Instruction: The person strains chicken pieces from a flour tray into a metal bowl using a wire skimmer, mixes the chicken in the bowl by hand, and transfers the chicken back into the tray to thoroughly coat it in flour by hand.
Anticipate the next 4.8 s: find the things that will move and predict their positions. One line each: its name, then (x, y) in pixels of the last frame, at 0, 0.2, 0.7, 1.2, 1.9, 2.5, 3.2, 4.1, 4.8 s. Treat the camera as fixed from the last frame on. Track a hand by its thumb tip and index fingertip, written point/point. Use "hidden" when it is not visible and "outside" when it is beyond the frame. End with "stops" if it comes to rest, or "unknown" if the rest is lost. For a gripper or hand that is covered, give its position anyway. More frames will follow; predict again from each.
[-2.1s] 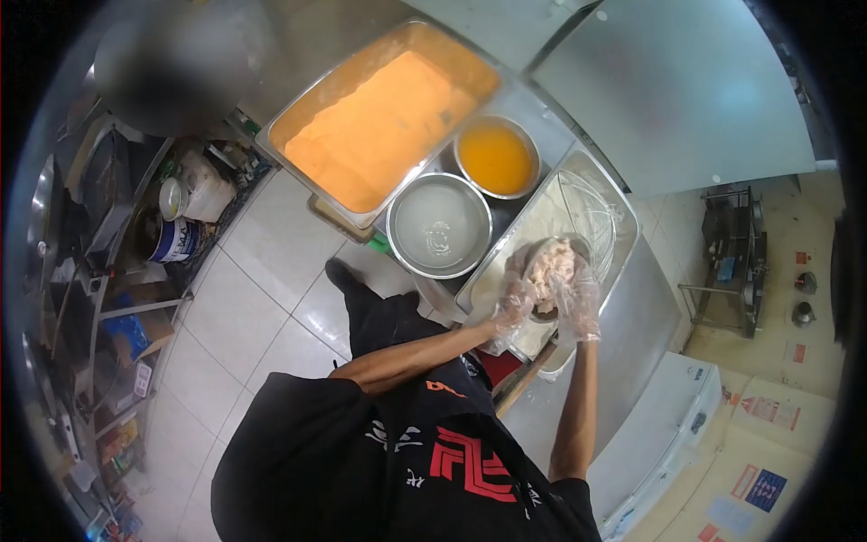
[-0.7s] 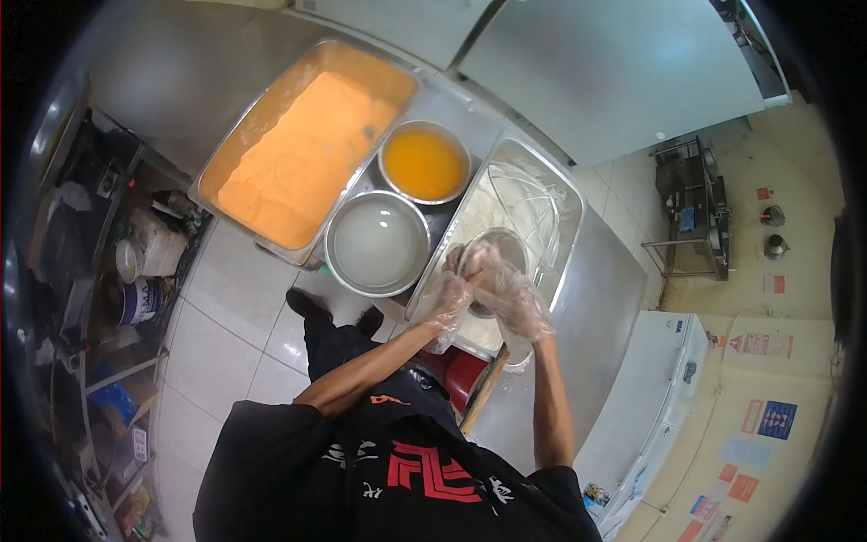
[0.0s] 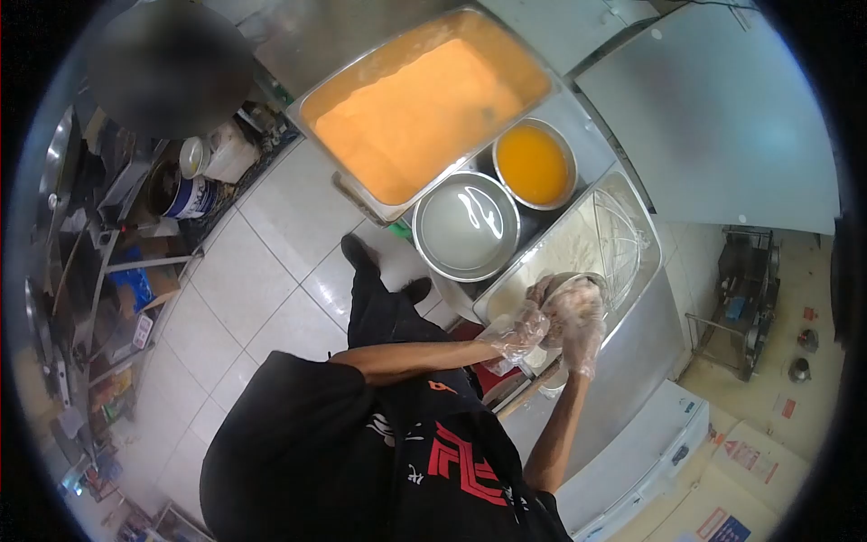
small metal mixing bowl: (569, 306) (566, 301) (567, 309) (573, 302) (573, 302) (574, 307) (552, 293) (574, 323) (572, 277)
clump of raw chicken pieces: (574, 302) (561, 303) (570, 312) (566, 316) (582, 311) (589, 311) (575, 310) (540, 315) (582, 297)
left hand: (535, 335)/(541, 299) (541, 326)/(546, 287) (531, 331)/(540, 293) (561, 316)/(564, 272) (546, 321)/(556, 281) (539, 308)/(541, 305) (514, 298)/(514, 297) (550, 336)/(568, 305) (531, 300)/(533, 290)
right hand: (580, 304)/(581, 291) (589, 306)/(595, 290) (590, 302)/(581, 288) (586, 304)/(577, 296) (588, 327)/(601, 311) (585, 312)/(583, 304) (592, 306)/(583, 295) (571, 310)/(557, 293) (575, 307)/(586, 294)

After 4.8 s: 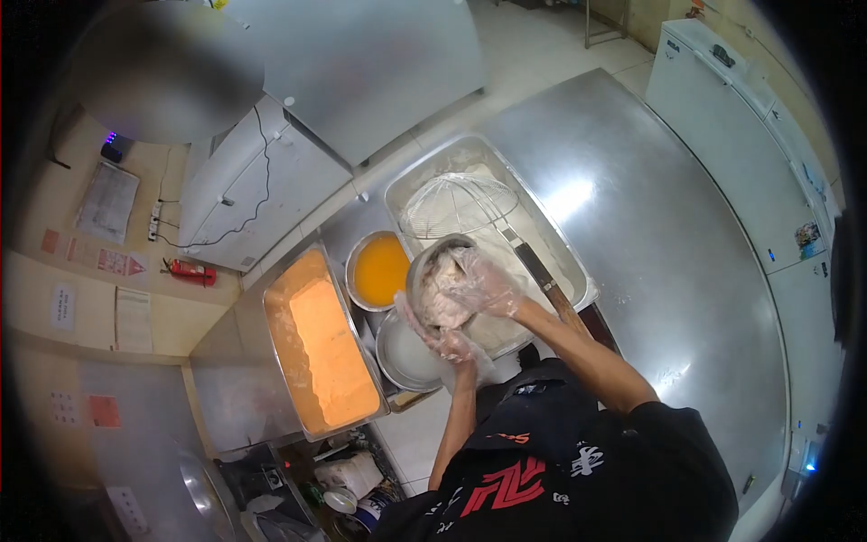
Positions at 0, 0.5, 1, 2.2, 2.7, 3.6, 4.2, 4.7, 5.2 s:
small metal mixing bowl: (444, 283) (479, 294) (446, 280) (457, 293) (466, 312) (346, 345) (263, 437) (281, 406) (281, 405)
clump of raw chicken pieces: (444, 293) (479, 290) (468, 304) (474, 296) (572, 378) (569, 358) (474, 300) stops
left hand: (455, 331)/(452, 322) (473, 344)/(465, 333) (442, 327)/(414, 295) (455, 344)/(438, 332) (450, 376)/(436, 365) (355, 388)/(349, 385) (272, 450)/(271, 444) (294, 422)/(289, 426) (362, 378)/(364, 366)
right hand: (452, 302)/(444, 287) (471, 296)/(472, 293) (468, 278)/(445, 290) (483, 268)/(456, 272) (549, 312)/(534, 299) (537, 318)/(547, 295) (453, 270)/(449, 258) (448, 297)/(448, 290) (499, 287)/(496, 262)

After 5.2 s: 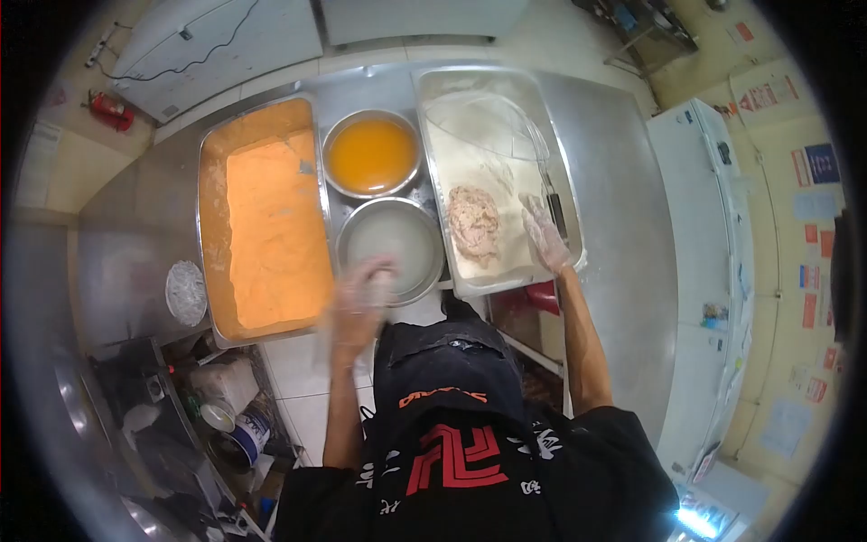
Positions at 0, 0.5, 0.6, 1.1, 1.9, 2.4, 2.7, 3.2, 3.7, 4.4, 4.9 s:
clump of raw chicken pieces: (474, 224) (478, 211) (473, 216) (470, 223) (470, 248) (485, 238) (483, 222) (488, 206) (498, 237) (471, 230) (482, 226)
left hand: (385, 279)/(388, 263) (533, 241)/(528, 215) (526, 242)/(524, 224) (485, 195)/(483, 180) (465, 232)/(460, 212) (485, 249)/(472, 223) (492, 226)/(478, 202) (482, 212)/(474, 187) (489, 230)/(486, 213) (480, 206)/(466, 196) (485, 233)/(472, 219)
right hand: (528, 224)/(531, 200) (524, 186)/(529, 162) (517, 188)/(518, 165) (500, 155)/(500, 145) (500, 207)/(490, 196) (508, 227)/(500, 218) (509, 218)/(507, 211) (526, 214)/(521, 206) (526, 225)/(522, 218) (506, 193)/(506, 183) (523, 220)/(515, 207)

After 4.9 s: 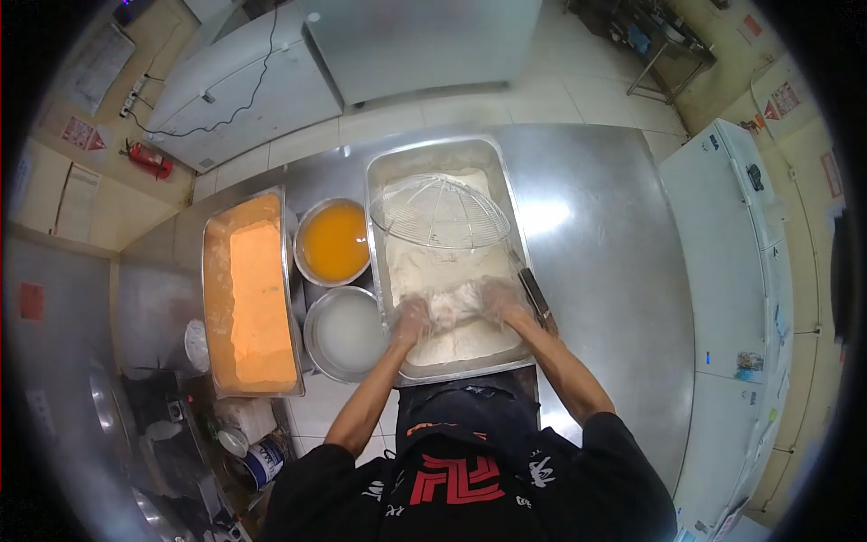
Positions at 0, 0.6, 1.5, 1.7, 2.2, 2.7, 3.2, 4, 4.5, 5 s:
clump of raw chicken pieces: (454, 305) (447, 279) (456, 286) (456, 280) (446, 293) (440, 312) (457, 326) (457, 299) (457, 299) (446, 284)
left hand: (437, 320)/(426, 305) (433, 325)/(416, 306) (428, 286)/(423, 266) (449, 282)/(432, 256) (423, 266)/(418, 259) (423, 259)/(414, 254) (436, 309)/(419, 298) (431, 326)/(433, 329) (430, 290)/(427, 265) (425, 272)/(409, 262)
right hand: (483, 304)/(478, 288) (483, 301)/(475, 291) (475, 284)/(480, 280) (472, 273)/(477, 268) (469, 260)/(471, 255) (451, 247)/(453, 237) (471, 314)/(472, 306) (479, 315)/(484, 309) (474, 298)/(484, 277) (468, 274)/(479, 265)

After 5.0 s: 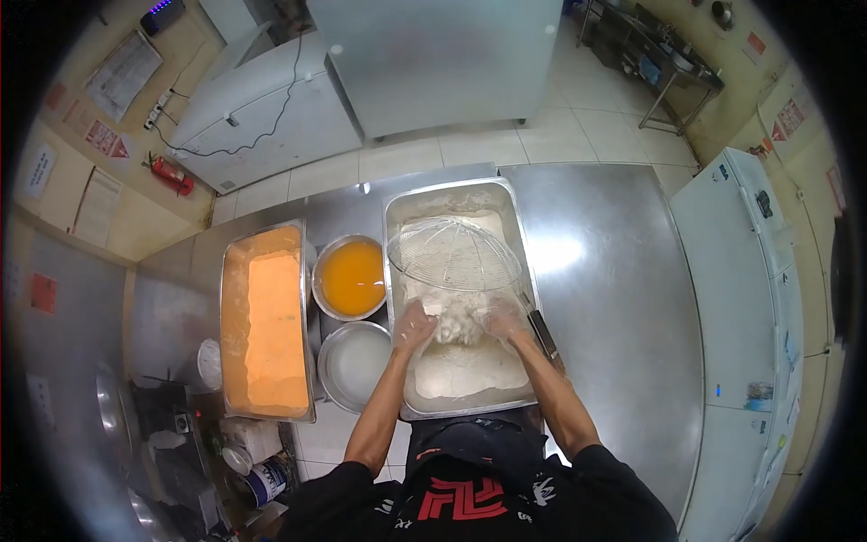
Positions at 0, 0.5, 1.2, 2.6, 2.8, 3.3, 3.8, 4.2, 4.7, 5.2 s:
clump of raw chicken pieces: (458, 324) (467, 331) (466, 352) (460, 324) (459, 322) (459, 333) (454, 342) (468, 353) (469, 346) (474, 333)
left hand: (438, 312)/(424, 301) (447, 324)/(437, 319) (452, 347)/(434, 339) (441, 319)/(427, 293) (441, 317)/(431, 306) (438, 302)/(432, 293) (433, 310)/(425, 302) (451, 338)/(430, 321) (449, 365)/(433, 355) (446, 374)/(434, 360)
right hand: (480, 315)/(490, 306) (481, 313)/(491, 306) (477, 352)/(492, 337) (475, 322)/(482, 304) (473, 319)/(481, 312) (478, 310)/(484, 306) (468, 284)/(473, 269) (490, 339)/(494, 317) (484, 347)/(489, 346) (498, 354)/(499, 354)

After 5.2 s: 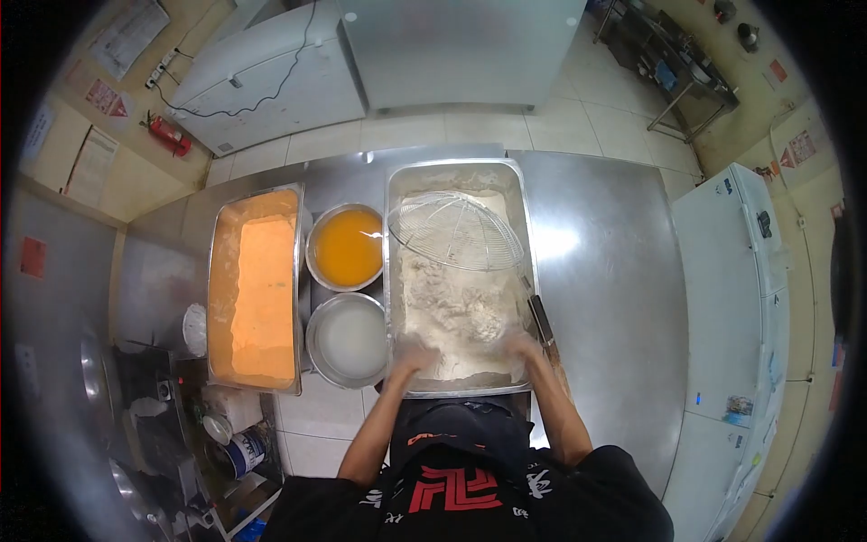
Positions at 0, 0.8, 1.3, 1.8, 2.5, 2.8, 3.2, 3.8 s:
clump of raw chicken pieces: (469, 314) (456, 311) (459, 313) (455, 316) (464, 335) (455, 338) (461, 336) (459, 318)
left hand: (437, 353)/(426, 338) (446, 296)/(432, 283) (445, 299)/(434, 297) (444, 280)/(430, 271) (447, 349)/(429, 340) (442, 326)/(436, 316) (446, 347)/(441, 344) (434, 297)/(430, 281)
right hand: (491, 338)/(492, 338) (463, 298)/(470, 289) (473, 293)/(479, 286) (465, 292)/(467, 286) (480, 333)/(494, 316) (467, 333)/(467, 328) (472, 344)/(478, 345) (473, 295)/(482, 283)

